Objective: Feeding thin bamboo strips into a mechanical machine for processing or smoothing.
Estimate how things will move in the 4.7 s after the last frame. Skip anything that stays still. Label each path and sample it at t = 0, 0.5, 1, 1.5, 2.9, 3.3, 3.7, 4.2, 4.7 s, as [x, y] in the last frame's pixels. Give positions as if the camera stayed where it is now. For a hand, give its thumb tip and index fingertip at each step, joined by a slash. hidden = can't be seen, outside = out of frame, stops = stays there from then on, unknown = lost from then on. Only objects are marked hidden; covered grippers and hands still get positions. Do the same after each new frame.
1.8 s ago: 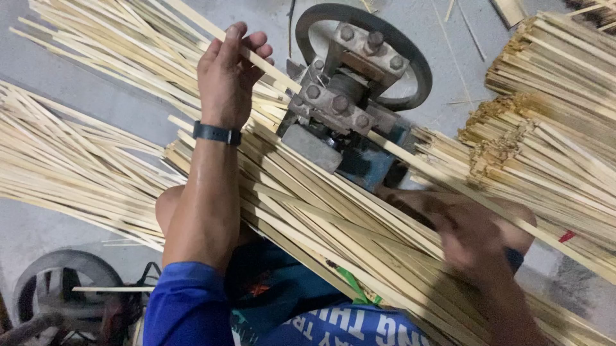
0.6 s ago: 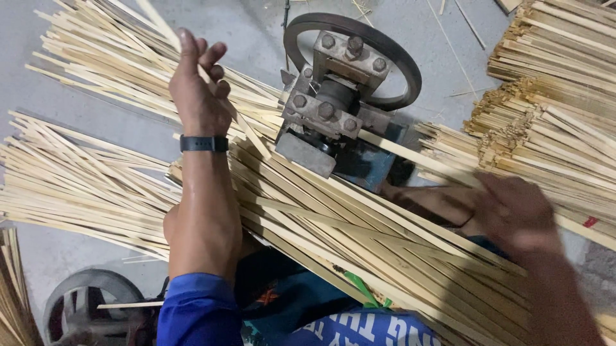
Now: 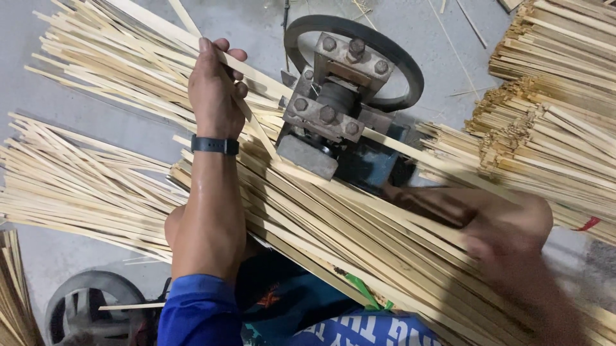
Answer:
bunch of pale bamboo strips: [217, 65] [183, 59] [218, 73] [215, 65] [216, 70] [188, 69] [210, 70] [214, 70] [171, 67]
thin bamboo strip: [313, 108] [163, 46] hidden hidden hidden hidden hidden hidden hidden
thin bamboo strip: hidden [474, 188] [379, 139] [222, 55] hidden hidden hidden hidden hidden
thin bamboo strip: hidden hidden hidden [471, 211] [199, 47] hidden hidden hidden hidden
thin bamboo strip: hidden hidden hidden hidden [459, 228] [492, 195] [463, 179] [306, 107] [150, 52]
thin bamboo strip: hidden hidden hidden hidden hidden hidden hidden [473, 222] [475, 189]
left hand: [201, 41]/[226, 47] [168, 41]/[195, 46] [206, 39]/[230, 54] [207, 35]/[224, 39] [210, 38]/[226, 48] [163, 43]/[193, 46] [215, 39]/[230, 60] [216, 42]/[230, 53] [152, 35]/[183, 45]
right hand: [472, 243]/[472, 242] [529, 218]/[532, 218] [408, 225]/[411, 213] [557, 233]/[554, 235] [487, 235]/[482, 230] [558, 223]/[562, 231] [440, 206]/[445, 197] [505, 235]/[505, 225] [527, 220]/[523, 211]

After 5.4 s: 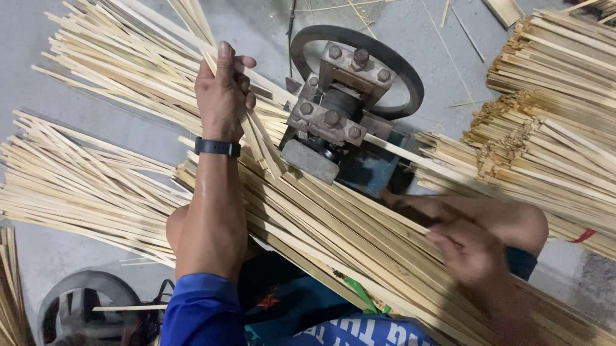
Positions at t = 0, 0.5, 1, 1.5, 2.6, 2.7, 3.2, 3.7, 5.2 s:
bunch of pale bamboo strips: [221, 75] [191, 72] [214, 80] [231, 80] [219, 82] [221, 80] [185, 76] [174, 75] [208, 79]
thin bamboo strip: [380, 144] [170, 50] hidden hidden hidden hidden hidden hidden hidden
thin bamboo strip: hidden [521, 212] [465, 194] [304, 110] hidden hidden hidden hidden hidden
thin bamboo strip: hidden hidden hidden [469, 239] [380, 147] [315, 111] [150, 45] hidden hidden
thin bamboo strip: hidden hidden hidden hidden hidden hidden [498, 212] [431, 180] hidden
left hand: [221, 44]/[231, 60] [179, 40]/[202, 51] [225, 54]/[224, 65] [239, 51]/[240, 67] [228, 50]/[226, 59] [228, 48]/[230, 59] [177, 43]/[193, 50] [157, 46]/[173, 57] [228, 50]/[214, 54]
right hand: [433, 240]/[432, 235] [571, 243]/[565, 254] [428, 208]/[431, 200] [494, 249]/[494, 243] [422, 245]/[418, 240] [439, 247]/[433, 242] [573, 242]/[573, 253] [427, 235]/[427, 229] [423, 237]/[421, 226]

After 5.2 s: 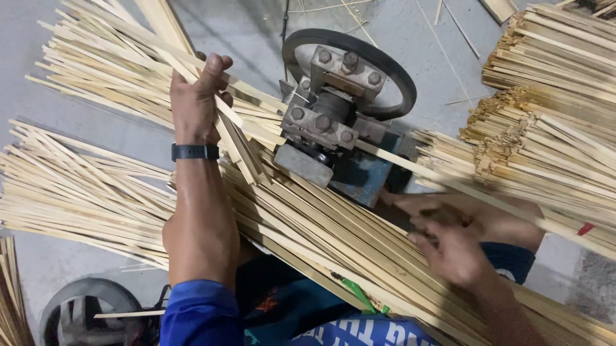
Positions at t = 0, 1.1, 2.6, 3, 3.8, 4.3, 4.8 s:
large bundle of bamboo strips: [358, 248] [358, 248] [358, 248] [358, 248] [358, 248] [358, 248] [329, 237]
bunch of pale bamboo strips: [197, 85] [169, 86] [206, 91] [178, 87] [203, 89] [177, 82] [111, 107]
yellowish bamboo strip: hidden [485, 205] [199, 66] hidden hidden hidden hidden
thin bamboo strip: hidden hidden hidden [463, 196] [188, 61] hidden hidden
left hand: [216, 55]/[203, 59] [164, 52]/[176, 69] [215, 59]/[216, 65] [163, 50]/[184, 61] [215, 59]/[213, 61] [170, 46]/[188, 59] [105, 74]/[132, 93]
right hand: [419, 233]/[417, 222] [573, 245]/[569, 250] unknown

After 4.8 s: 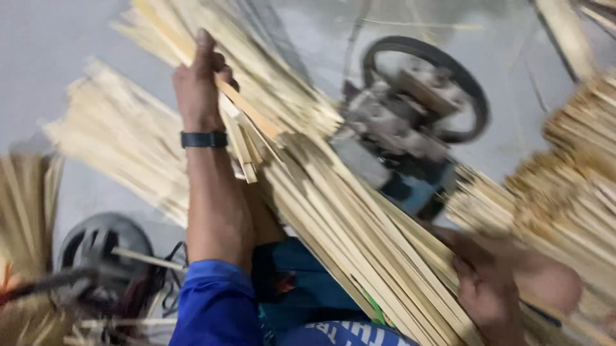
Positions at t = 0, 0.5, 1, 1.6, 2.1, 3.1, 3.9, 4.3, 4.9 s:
large bundle of bamboo strips: [366, 240] [372, 226] [379, 223] [394, 264] stops
bunch of pale bamboo strips: [200, 67] [138, 164] [138, 164] [138, 164] [138, 164] hidden hidden hidden hidden
bunch of yellowish bamboo strips: hidden hidden hidden [496, 262] [518, 243] [302, 66] [294, 64] [294, 66] [271, 62]
yellowish bamboo strip: hidden hidden hidden hidden hidden [537, 253] [432, 169] [313, 70] hidden
yellowish bamboo strip: hidden hidden hidden hidden hidden hidden hidden [531, 265] [475, 201]
left hand: [203, 36]/[220, 59] [177, 176]/[157, 186] [286, 161]/[284, 143] [309, 110]/[315, 99] [314, 67]/[313, 63] [303, 48]/[313, 39] [286, 35]/[308, 42] [280, 38]/[305, 46] [257, 23]/[277, 36]
right hand: [459, 259]/[453, 245] [493, 227]/[488, 212] [473, 240]/[475, 230] [558, 302]/[561, 293] [527, 262]/[540, 246] outside [468, 265]/[464, 260] outside/[614, 326] [476, 254]/[478, 246]

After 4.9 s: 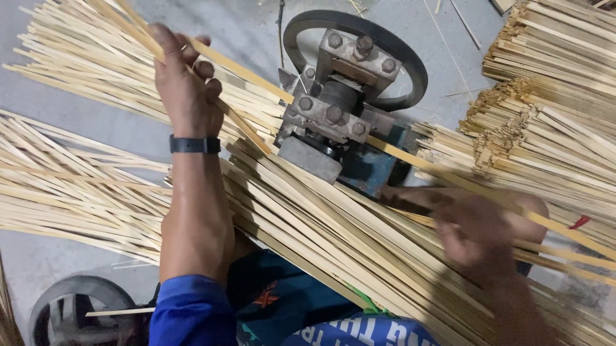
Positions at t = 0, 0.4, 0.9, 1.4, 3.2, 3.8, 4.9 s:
bunch of yellowish bamboo strips: [183, 69] [210, 68] [207, 74] [148, 61] [181, 70] [219, 70] [151, 63]
yellowish bamboo strip: [424, 165] [318, 111] [200, 52] hidden hidden hidden hidden
thin bamboo strip: hidden hidden [474, 220] [475, 197] hidden hidden hidden
thin bamboo strip: hidden hidden hidden hidden [496, 194] [386, 147] hidden
left hand: [150, 29]/[184, 39] [184, 32]/[215, 39] [190, 37]/[213, 45] [113, 35]/[141, 31] [166, 29]/[189, 41] [214, 35]/[232, 51] [127, 34]/[164, 41]
right hand: [435, 216]/[435, 208] [443, 235]/[433, 230] [563, 240]/[564, 246] [524, 230]/[532, 221] [576, 240]/[571, 245] [426, 225]/[428, 217] [518, 217]/[515, 203]

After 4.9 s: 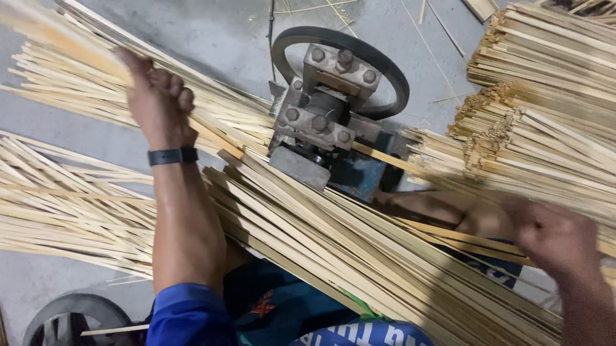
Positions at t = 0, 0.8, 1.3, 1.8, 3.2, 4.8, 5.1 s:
bunch of yellowish bamboo strips: [144, 82] [197, 85] [144, 76] [174, 86] [164, 82] [173, 93] [195, 92]
yellowish bamboo strip: [462, 190] [230, 87] hidden hidden hidden hidden hidden
yellowish bamboo strip: hidden hidden [473, 230] [476, 192] [206, 96] hidden hidden
yellowish bamboo strip: hidden hidden hidden hidden hidden [487, 198] [471, 194]
left hand: [120, 55]/[156, 59] [179, 50]/[207, 62] [114, 50]/[153, 57] [165, 54]/[185, 66] [148, 50]/[176, 58] [161, 54]/[182, 73] [207, 59]/[210, 67]
right hand: [514, 218]/[511, 204] [423, 239]/[417, 233] [577, 250]/[571, 240] [566, 233]/[564, 245] [469, 203]/[472, 190] [581, 231]/[573, 235] [517, 221]/[514, 215]

